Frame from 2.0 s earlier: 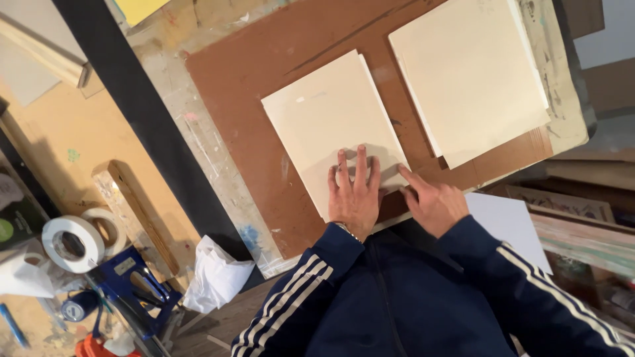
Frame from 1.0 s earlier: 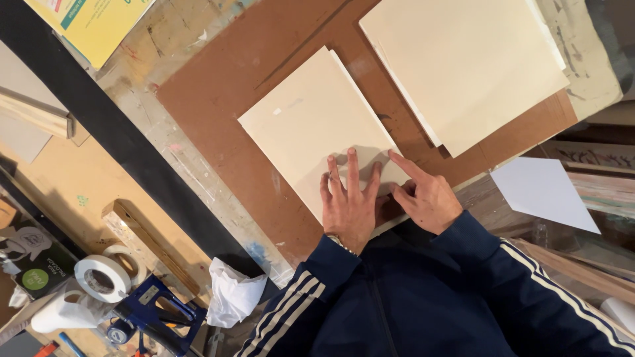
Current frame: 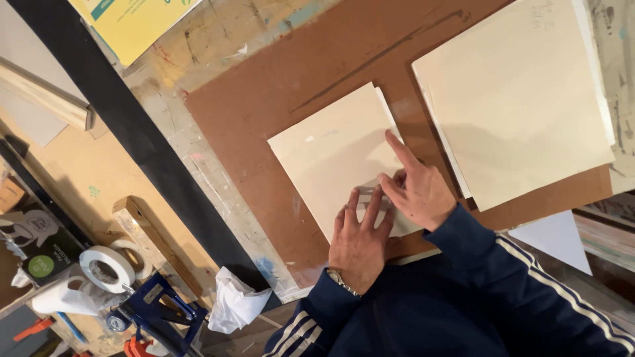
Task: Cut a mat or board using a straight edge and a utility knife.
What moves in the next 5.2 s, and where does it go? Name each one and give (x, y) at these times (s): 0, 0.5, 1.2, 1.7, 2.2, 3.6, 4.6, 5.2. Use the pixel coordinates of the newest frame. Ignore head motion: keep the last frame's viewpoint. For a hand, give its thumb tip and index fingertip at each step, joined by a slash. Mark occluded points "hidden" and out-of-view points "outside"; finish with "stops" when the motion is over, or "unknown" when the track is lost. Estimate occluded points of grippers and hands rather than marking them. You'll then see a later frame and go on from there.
smaller stack of cream paper sheets: (345, 167) (345, 167) (345, 167) (356, 174) (350, 176) (361, 188) (348, 192) (351, 186)
left hand: (388, 235)/(390, 205) (392, 242)/(384, 216) (347, 267)/(340, 249) (334, 251)/(314, 230) (314, 238)/(309, 219) (317, 246)/(317, 232) (317, 247)/(310, 236) (318, 261)/(310, 249)
right hand: (381, 178)/(390, 130) (386, 101)/(393, 53) (419, 263)/(425, 259) (439, 205)/(438, 187) (437, 227)/(427, 203) (439, 220)/(430, 205) (431, 240)/(419, 213) (428, 234)/(418, 209)

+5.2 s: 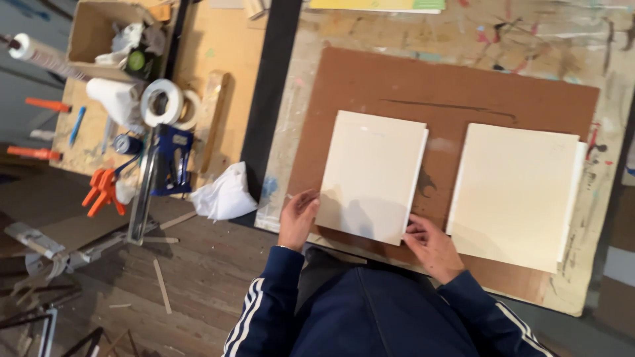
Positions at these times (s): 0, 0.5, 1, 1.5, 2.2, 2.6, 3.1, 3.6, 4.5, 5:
smaller stack of cream paper sheets: (372, 177) (378, 159) stops
yellow and black utility knife: hidden (162, 160) (162, 160) (162, 160) (67, 211) outside outside outside outside (16, 313)
left hand: (315, 202)/(314, 194) (234, 242)/(241, 254) (149, 304)/(160, 314) (123, 312)/(130, 307) (35, 282)/(48, 272) outside/(7, 310) outside outside outside (0, 333)/(14, 316)
right hand: (405, 238)/(408, 220) (376, 223)/(377, 230) (200, 273)/(215, 274) (147, 163)/(141, 162) (63, 188)/(51, 197) outside outside outside outside (8, 317)/(19, 303)

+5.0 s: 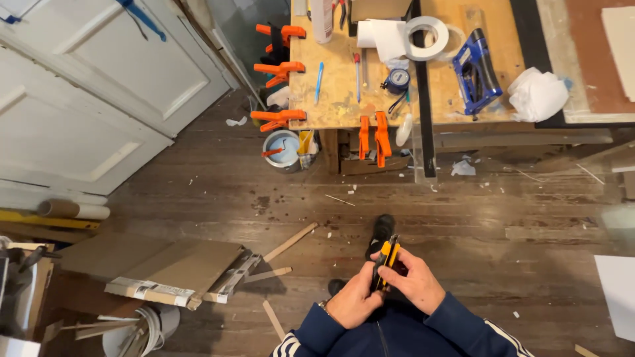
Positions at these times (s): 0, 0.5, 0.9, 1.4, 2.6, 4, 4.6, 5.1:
yellow and black utility knife: (385, 265) (398, 188) (418, 196) (388, 207) (468, 192) outside outside outside
long metal straight edge: hidden outside outside outside (401, 39) outside outside outside
left hand: (381, 292)/(384, 269) (330, 156)/(330, 152) outside outside (439, 86)/(438, 68) outside outside outside
right hand: (382, 270)/(375, 257) (398, 182)/(390, 185) (416, 193)/(413, 188) (382, 205)/(385, 200) (448, 180)/(450, 171) outside outside outside

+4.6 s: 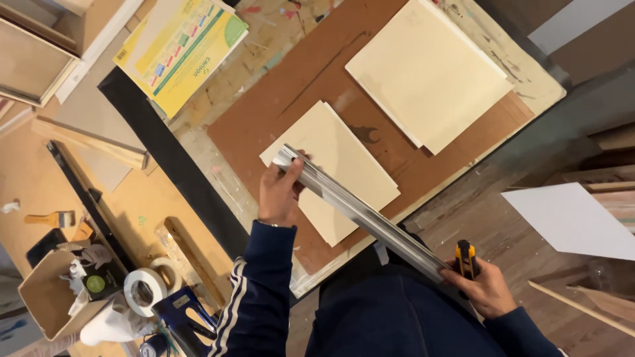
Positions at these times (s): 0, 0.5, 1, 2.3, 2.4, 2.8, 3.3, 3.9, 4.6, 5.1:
yellow and black utility knife: (465, 262) (445, 237) (437, 226) (403, 227) (402, 227) (425, 222) (430, 218) stops
long metal straight edge: (362, 215) (363, 178) (357, 158) (322, 157) (320, 160) (340, 149) (348, 142) (350, 139) stops
left hand: (294, 162)/(300, 154) (300, 117)/(298, 113) (302, 100)/(299, 95) (268, 109)/(265, 102) (265, 114)/(262, 108) (286, 98)/(283, 89) (305, 95)/(300, 77) stops
right hand: (446, 273)/(447, 266) (428, 249)/(429, 239) (417, 234)/(421, 228) (387, 235)/(393, 223) (386, 235)/(391, 224) (405, 227)/(410, 224) (407, 220)/(413, 218) (407, 219)/(412, 220) (405, 219)/(409, 221) (404, 215)/(409, 217)

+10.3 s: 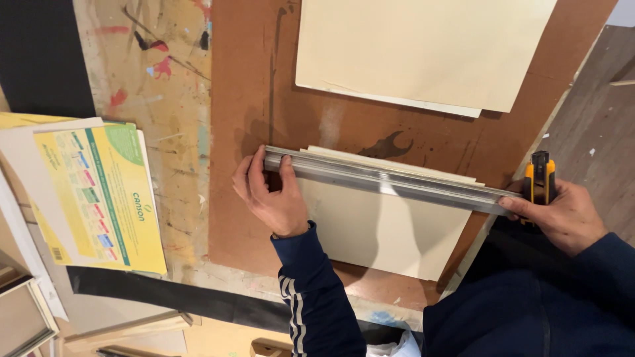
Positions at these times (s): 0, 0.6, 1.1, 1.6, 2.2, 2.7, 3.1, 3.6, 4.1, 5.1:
yellow and black utility knife: (540, 180) (549, 187) (569, 193) (579, 197) (582, 196) (583, 195) (579, 192) (578, 193) (578, 195) (555, 189)
right hand: (509, 201)/(511, 198) (517, 207)/(523, 208) (534, 211)/(535, 207) (541, 217)/(547, 209) (544, 217)/(548, 212) (545, 215)/(549, 210) (540, 212)/(543, 208) (539, 213)/(545, 208) (543, 214)/(548, 211) (520, 208)/(526, 206)

